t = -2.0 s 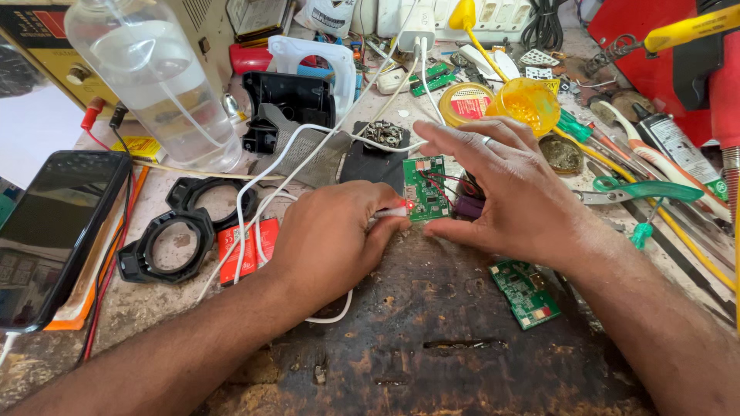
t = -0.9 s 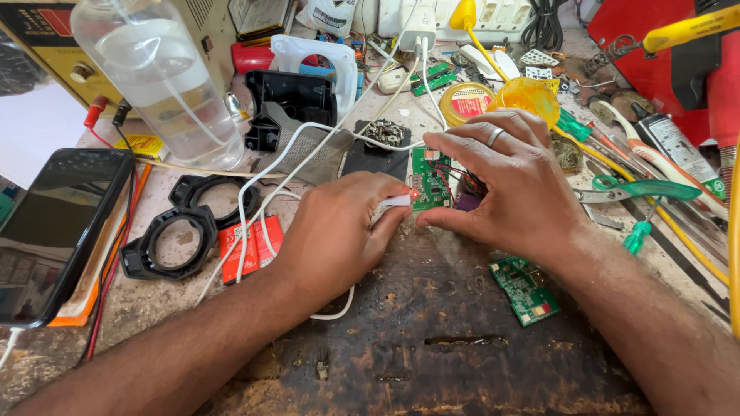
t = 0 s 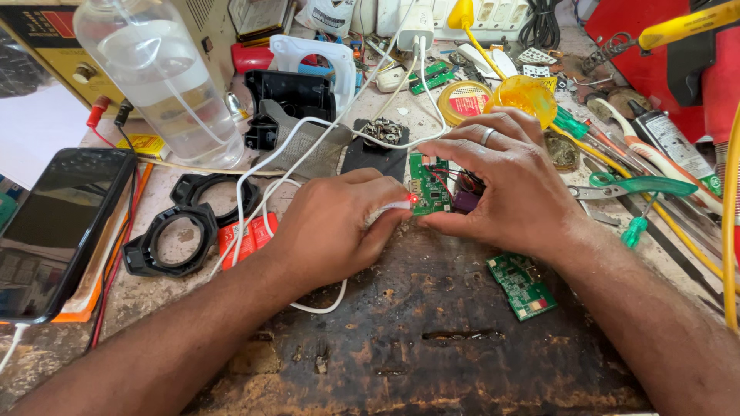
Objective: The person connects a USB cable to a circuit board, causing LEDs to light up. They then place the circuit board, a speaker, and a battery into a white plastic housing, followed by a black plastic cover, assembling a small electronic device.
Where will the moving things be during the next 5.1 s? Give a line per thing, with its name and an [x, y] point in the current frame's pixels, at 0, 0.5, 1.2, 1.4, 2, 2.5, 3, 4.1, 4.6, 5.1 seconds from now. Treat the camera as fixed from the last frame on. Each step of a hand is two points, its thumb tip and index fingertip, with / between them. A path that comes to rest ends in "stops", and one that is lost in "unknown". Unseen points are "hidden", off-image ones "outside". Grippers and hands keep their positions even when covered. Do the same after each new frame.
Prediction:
green circuit board with wired speaker and battery: [429, 184] [430, 190] [432, 180] [436, 181] [459, 166] [469, 168] [432, 165] [427, 151] stops
left hand: [403, 216]/[402, 202] [406, 225]/[406, 211] [408, 210]/[407, 194] [401, 216]/[407, 200] [397, 194]/[408, 175] [413, 203]/[419, 181] [425, 198]/[416, 193] [404, 180]/[402, 180] stops
right hand: [424, 221]/[422, 146] [431, 227]/[420, 156] [426, 216]/[427, 146] [430, 218]/[429, 146] [463, 215]/[443, 136] [467, 219]/[448, 135] [434, 217]/[441, 123] [432, 180]/[450, 120] stops

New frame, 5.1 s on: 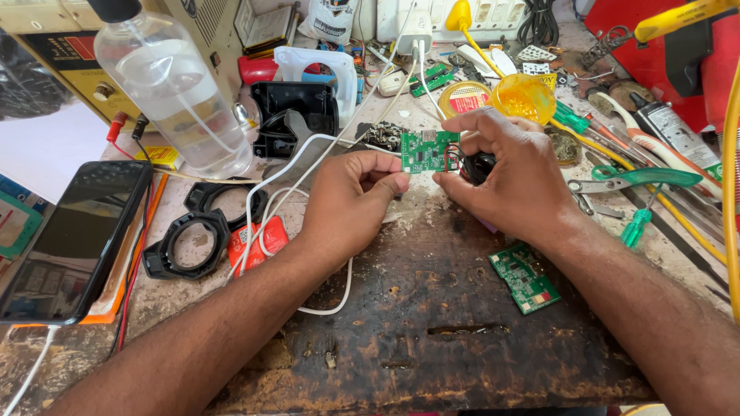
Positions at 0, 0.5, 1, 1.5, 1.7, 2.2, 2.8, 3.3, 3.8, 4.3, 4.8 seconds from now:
green circuit board with wired speaker and battery: [428, 151] [438, 151] [445, 153] [432, 147] [427, 146] [427, 146] [415, 155] [408, 149] stops
left hand: [405, 179]/[404, 177] [419, 175]/[416, 166] [426, 187]/[428, 177] [407, 165]/[405, 160] [402, 163]/[401, 168] [398, 164]/[401, 162] [410, 186]/[406, 125] [402, 185]/[397, 128] stops
right hand: [439, 178]/[451, 122] [434, 173]/[451, 122] [435, 179]/[441, 139] [423, 178]/[448, 142] [426, 173]/[447, 128] [435, 174]/[446, 128] [433, 178]/[430, 124] [451, 173]/[450, 117] [460, 158]/[453, 146] [448, 159]/[449, 146] [450, 159]/[449, 147]

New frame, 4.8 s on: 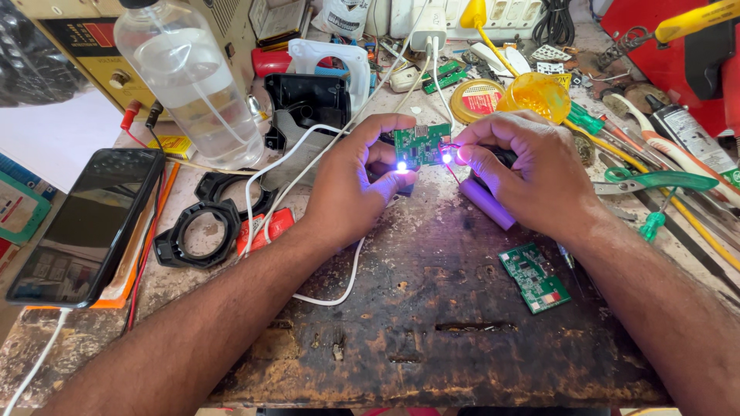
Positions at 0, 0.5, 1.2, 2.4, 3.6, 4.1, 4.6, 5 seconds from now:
green circuit board with wired speaker and battery: [422, 146] [421, 144] [432, 148] [469, 129] [441, 152] stops
left hand: [410, 181]/[410, 123] [410, 181]/[410, 122] [429, 185]/[422, 123] [433, 195]/[447, 138] [408, 162]/[412, 162] [407, 161]/[412, 163] [406, 157]/[413, 159] [417, 155]/[421, 162]
right hand: [464, 155]/[464, 143] [465, 155]/[466, 144] [431, 190]/[438, 115] [448, 170]/[457, 110] [436, 183]/[444, 125] [439, 183]/[448, 124] [438, 182]/[447, 124] [432, 185]/[448, 128]

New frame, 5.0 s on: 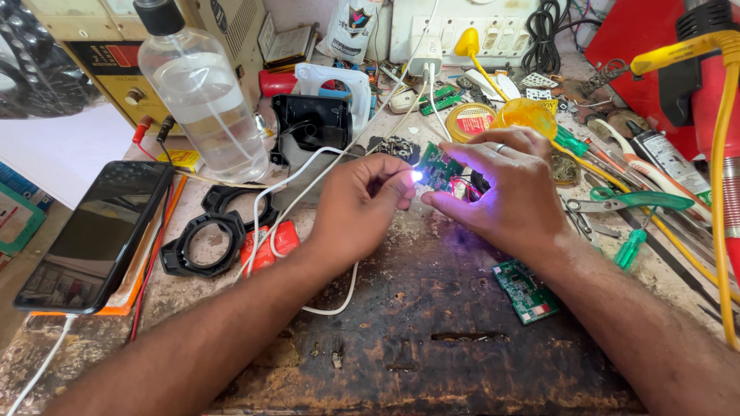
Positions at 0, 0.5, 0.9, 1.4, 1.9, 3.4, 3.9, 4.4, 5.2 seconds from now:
green circuit board with wired speaker and battery: [438, 169] [464, 162] [463, 156] [460, 146] [460, 164] [418, 197] [420, 206] [418, 199] [422, 225]
left hand: [414, 173]/[418, 179] [442, 200]/[442, 189] [424, 201]/[447, 173] [440, 204]/[454, 159] [439, 208]/[419, 123] [408, 209]/[427, 163] [410, 215]/[426, 164] [421, 209]/[408, 184] [305, 173]/[312, 162]
right hand: [428, 201]/[443, 149] [451, 175]/[465, 138] [446, 172]/[456, 137] [448, 166]/[454, 128] [446, 201]/[445, 149] [440, 197]/[438, 179] [436, 202]/[438, 193] [448, 210]/[424, 189] [443, 168]/[446, 148]

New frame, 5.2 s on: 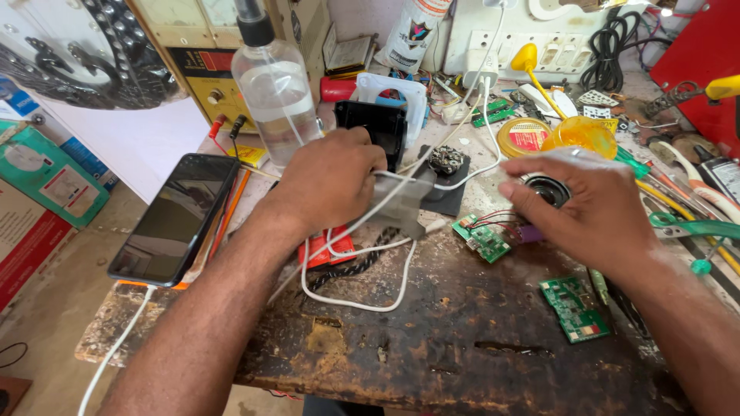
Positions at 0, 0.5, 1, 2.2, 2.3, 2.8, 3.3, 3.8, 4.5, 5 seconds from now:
black plastic cover: [372, 129] [373, 137] [459, 71] [496, 129] [515, 118] [489, 149] [455, 169] [443, 179] [450, 187] [465, 161]
white plastic housing: [392, 101] [365, 88] [389, 109] stops
left hand: [366, 180]/[372, 171] [341, 123]/[351, 115] [334, 99]/[345, 86] [385, 175]/[384, 178] [385, 163]/[385, 166] [452, 238]/[411, 215] [423, 186]/[419, 158] [419, 185]/[428, 164] [361, 145]/[360, 134] [372, 144]/[369, 124]
right hand: [504, 186]/[508, 167] [384, 130]/[387, 93] [502, 47]/[507, 39] [523, 118]/[529, 103] [548, 103]/[551, 92] [521, 125]/[518, 109] [481, 143]/[478, 122] [462, 164]/[459, 140] [474, 167]/[464, 148] [498, 138]/[494, 119]

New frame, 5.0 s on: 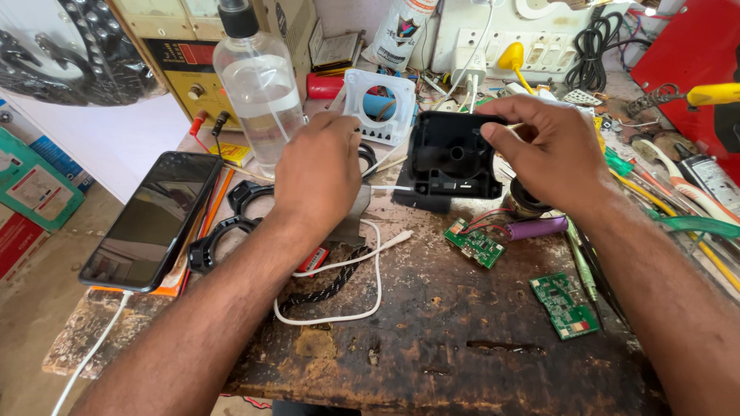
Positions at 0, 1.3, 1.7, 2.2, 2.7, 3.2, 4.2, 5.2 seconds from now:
green circuit board with wired speaker and battery: [474, 243] [474, 243] [474, 243] [474, 243] [486, 181] [483, 153] [494, 166] [499, 167]
black plastic cover: [454, 156] [442, 179] [429, 153] [397, 125] [407, 146] [413, 162] stops
left hand: [361, 138]/[358, 118] [459, 220]/[464, 127] [449, 192]/[447, 104] [359, 96]/[383, 69] [375, 120]/[399, 94] [391, 145]/[394, 101] [376, 145]/[406, 107] [368, 141]/[414, 111]
right hand: [487, 133]/[483, 114] [493, 151]/[490, 137] [505, 141]/[503, 131] [493, 284]/[435, 214] [480, 225]/[465, 155] [479, 195]/[486, 128] [488, 207]/[490, 135] [502, 207]/[494, 135]

